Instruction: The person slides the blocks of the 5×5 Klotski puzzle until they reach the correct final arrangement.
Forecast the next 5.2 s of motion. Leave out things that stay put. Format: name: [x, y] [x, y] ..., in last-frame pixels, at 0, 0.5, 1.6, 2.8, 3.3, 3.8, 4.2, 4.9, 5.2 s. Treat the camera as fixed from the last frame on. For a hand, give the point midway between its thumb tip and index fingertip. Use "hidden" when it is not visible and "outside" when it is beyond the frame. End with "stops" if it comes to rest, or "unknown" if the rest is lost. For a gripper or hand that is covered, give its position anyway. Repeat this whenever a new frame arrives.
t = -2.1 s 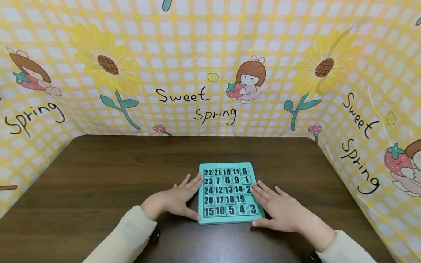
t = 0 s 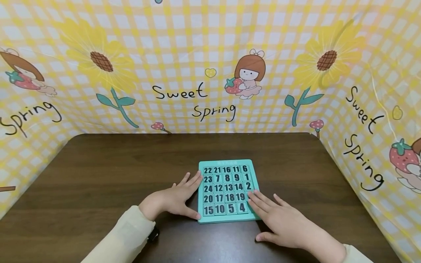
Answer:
teal number tile 4: [242, 207] [244, 207] hidden hidden hidden hidden hidden [253, 206] [253, 206]
teal number tile 5: [231, 208] [231, 208] [231, 208] [242, 208] hidden hidden hidden hidden hidden
teal number tile 10: [220, 210] [220, 210] [220, 210] [220, 210] [220, 209] [225, 209] [231, 209] hidden hidden
right hand: [242, 216] [240, 222] [231, 224] [240, 225] [223, 228] [226, 229] [231, 229] [208, 229] [212, 229]

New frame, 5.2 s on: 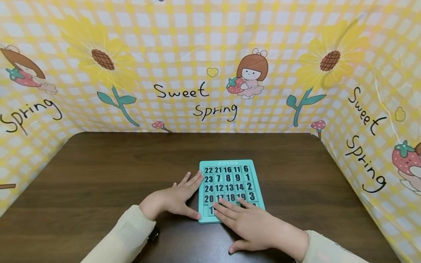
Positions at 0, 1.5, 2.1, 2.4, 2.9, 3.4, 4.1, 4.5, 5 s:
teal number tile 20: [209, 199] [209, 204] [209, 211] stops
teal number tile 24: [209, 188] [209, 188] [209, 189] [209, 190] [209, 194] [209, 199] stops
teal number tile 23: [209, 179] [209, 179] [209, 179] [209, 179] [209, 179] [209, 179] hidden hidden [209, 189]
right hand: [213, 229] [208, 217] [210, 206] [207, 201] unknown

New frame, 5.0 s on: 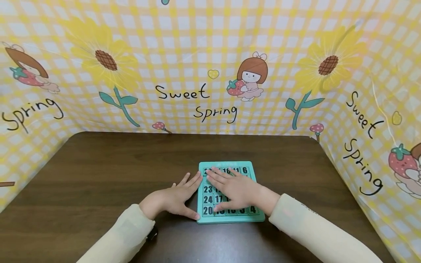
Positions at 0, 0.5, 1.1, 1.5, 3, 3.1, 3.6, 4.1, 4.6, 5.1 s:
teal number tile 22: [208, 172] [208, 172] [208, 176] hidden [208, 180] stops
teal number tile 16: [226, 171] [226, 171] [226, 171] [226, 171] hidden hidden hidden [218, 171] stops
right hand: [203, 191] [200, 179] [200, 186] unknown

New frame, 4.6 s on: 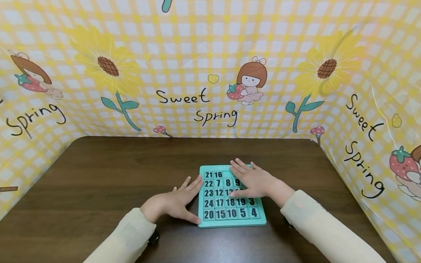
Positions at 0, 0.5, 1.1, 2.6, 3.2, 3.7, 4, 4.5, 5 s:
teal number tile 11: hidden [237, 174] [230, 174] stops

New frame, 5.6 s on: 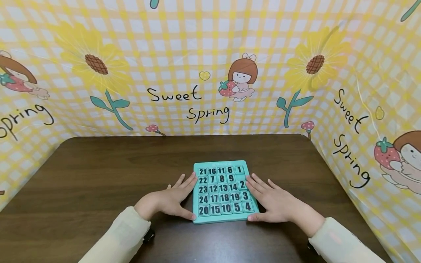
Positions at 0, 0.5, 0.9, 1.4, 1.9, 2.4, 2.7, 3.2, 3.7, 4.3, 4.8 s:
teal number tile 3: [245, 196] [245, 196] [245, 196] [244, 193] [243, 190] [243, 187] stops
teal number tile 4: [247, 206] [247, 206] [247, 206] [247, 206] [247, 206] [247, 206] [247, 206] [248, 207] [246, 202] [244, 197] [244, 196]

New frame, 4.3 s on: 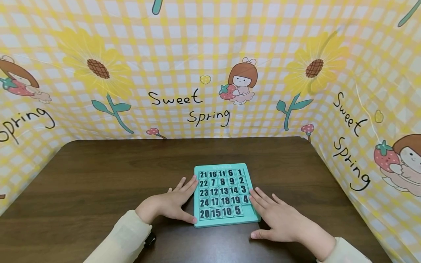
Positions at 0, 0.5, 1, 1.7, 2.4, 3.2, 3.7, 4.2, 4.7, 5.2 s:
teal number tile 5: [237, 210] [237, 210] [238, 211] [243, 210] [248, 210] stops
teal number tile 10: [227, 212] [227, 212] [227, 212] [227, 212] [227, 212] [227, 211] [237, 210] hidden hidden hidden

